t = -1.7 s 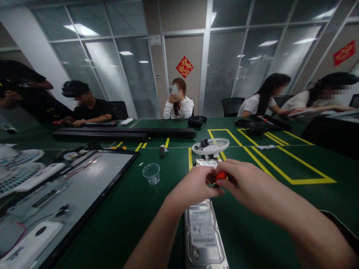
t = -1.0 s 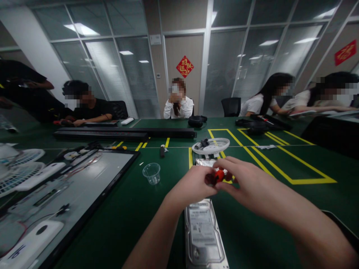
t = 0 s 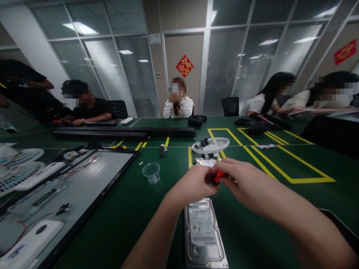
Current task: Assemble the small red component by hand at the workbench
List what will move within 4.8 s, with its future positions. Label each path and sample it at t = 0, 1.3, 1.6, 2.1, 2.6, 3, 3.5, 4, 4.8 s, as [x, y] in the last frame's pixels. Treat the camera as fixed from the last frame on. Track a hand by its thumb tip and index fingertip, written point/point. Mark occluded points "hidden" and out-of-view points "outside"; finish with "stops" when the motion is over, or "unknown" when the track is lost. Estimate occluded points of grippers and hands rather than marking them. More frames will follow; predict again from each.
right hand: [224, 177]/[215, 180] [222, 178]/[216, 176] [219, 177]/[222, 178] [219, 178]/[223, 179] [220, 177]/[223, 178] [219, 177]/[219, 179] [220, 176]/[220, 178] [220, 178]/[220, 179] [224, 177]/[215, 178]

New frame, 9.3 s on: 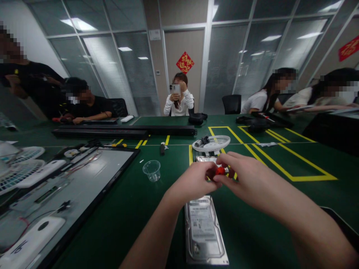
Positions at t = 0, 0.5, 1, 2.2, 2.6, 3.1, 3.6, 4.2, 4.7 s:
left hand: [221, 185]/[223, 179] [221, 185]/[224, 179] [220, 185]/[225, 181] [222, 185]/[223, 180] [223, 187]/[224, 180] [222, 185]/[224, 181] [222, 184]/[224, 181] [221, 183]/[223, 173] [222, 185]/[223, 171]

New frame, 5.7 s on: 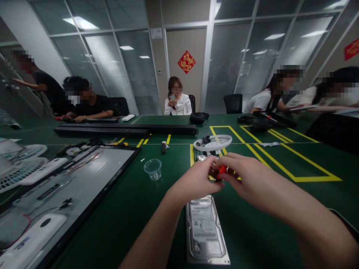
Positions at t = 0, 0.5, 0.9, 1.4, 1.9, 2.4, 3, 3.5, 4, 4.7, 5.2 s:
left hand: [224, 185]/[225, 171] [225, 186]/[225, 173] [223, 184]/[226, 170] [224, 186]/[227, 173] [225, 188]/[226, 175] [226, 188]/[225, 178] [222, 184]/[227, 174] [223, 185]/[226, 174] [225, 187]/[225, 176] [221, 184]/[224, 169] [224, 185]/[225, 173]

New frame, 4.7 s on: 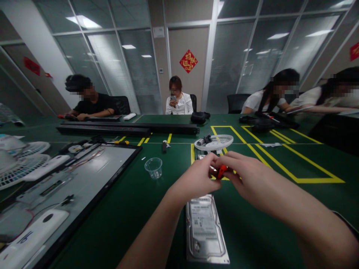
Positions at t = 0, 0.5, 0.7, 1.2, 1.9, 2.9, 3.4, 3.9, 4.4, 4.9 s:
left hand: [222, 183]/[225, 169] [225, 185]/[226, 173] [223, 183]/[228, 174] [221, 184]/[226, 176] [225, 186]/[226, 175] [223, 184]/[227, 177] [221, 183]/[226, 177] [224, 183]/[227, 173] [225, 187]/[226, 176] [226, 186]/[225, 177]
right hand: [228, 171]/[214, 168] [224, 171]/[218, 172] [222, 173]/[218, 169] [227, 172]/[217, 171] [220, 173]/[219, 172] [223, 174]/[218, 170] [228, 172]/[217, 172] [228, 170]/[216, 171] [224, 172]/[222, 173] [222, 173]/[223, 172]

